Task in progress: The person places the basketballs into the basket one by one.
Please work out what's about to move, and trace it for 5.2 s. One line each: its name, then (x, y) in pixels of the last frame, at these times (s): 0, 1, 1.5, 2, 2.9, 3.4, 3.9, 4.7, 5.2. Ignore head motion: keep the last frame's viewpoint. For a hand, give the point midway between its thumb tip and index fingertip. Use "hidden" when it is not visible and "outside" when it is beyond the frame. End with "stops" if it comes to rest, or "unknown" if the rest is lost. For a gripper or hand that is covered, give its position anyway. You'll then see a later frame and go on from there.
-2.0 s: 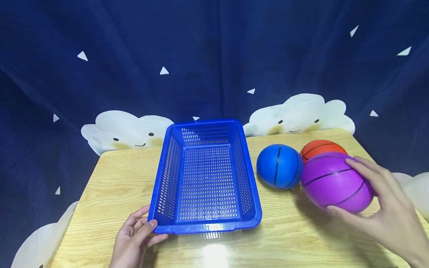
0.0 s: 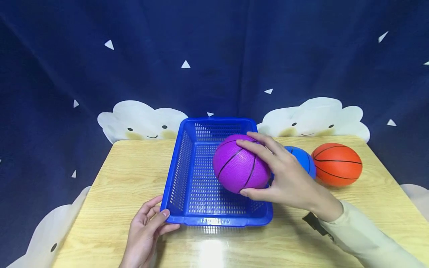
purple basketball: (242, 165) (202, 176) (195, 184) (194, 187) (207, 183) (207, 162) stops
right hand: (242, 168) (201, 180) (194, 189) (192, 193) (201, 184) (267, 159) (320, 158) (328, 164) (335, 159)

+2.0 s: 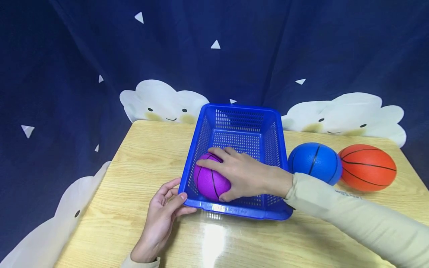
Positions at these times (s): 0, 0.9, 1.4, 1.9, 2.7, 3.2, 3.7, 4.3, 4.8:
purple basketball: (216, 176) (233, 173) (237, 152) stops
orange basketball: (367, 167) (367, 167) (367, 167) (367, 167) (366, 165) (374, 162) (381, 147) (338, 141) (284, 159)
right hand: (210, 181) (221, 173) (293, 155) (351, 159) (357, 166) (366, 162) (374, 149) (331, 148) (278, 168)

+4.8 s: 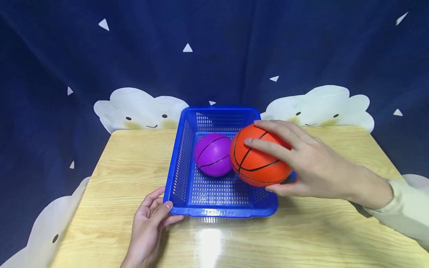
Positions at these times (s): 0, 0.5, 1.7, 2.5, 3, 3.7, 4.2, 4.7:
orange basketball: (262, 155) (242, 174) (243, 181) stops
blue basketball: (292, 175) (292, 175) (292, 175) (294, 157) (295, 149) (279, 120) (261, 115) (248, 114)
right hand: (257, 164) (238, 184) (259, 166) (290, 161) (292, 152) (276, 122) (259, 117) (245, 117)

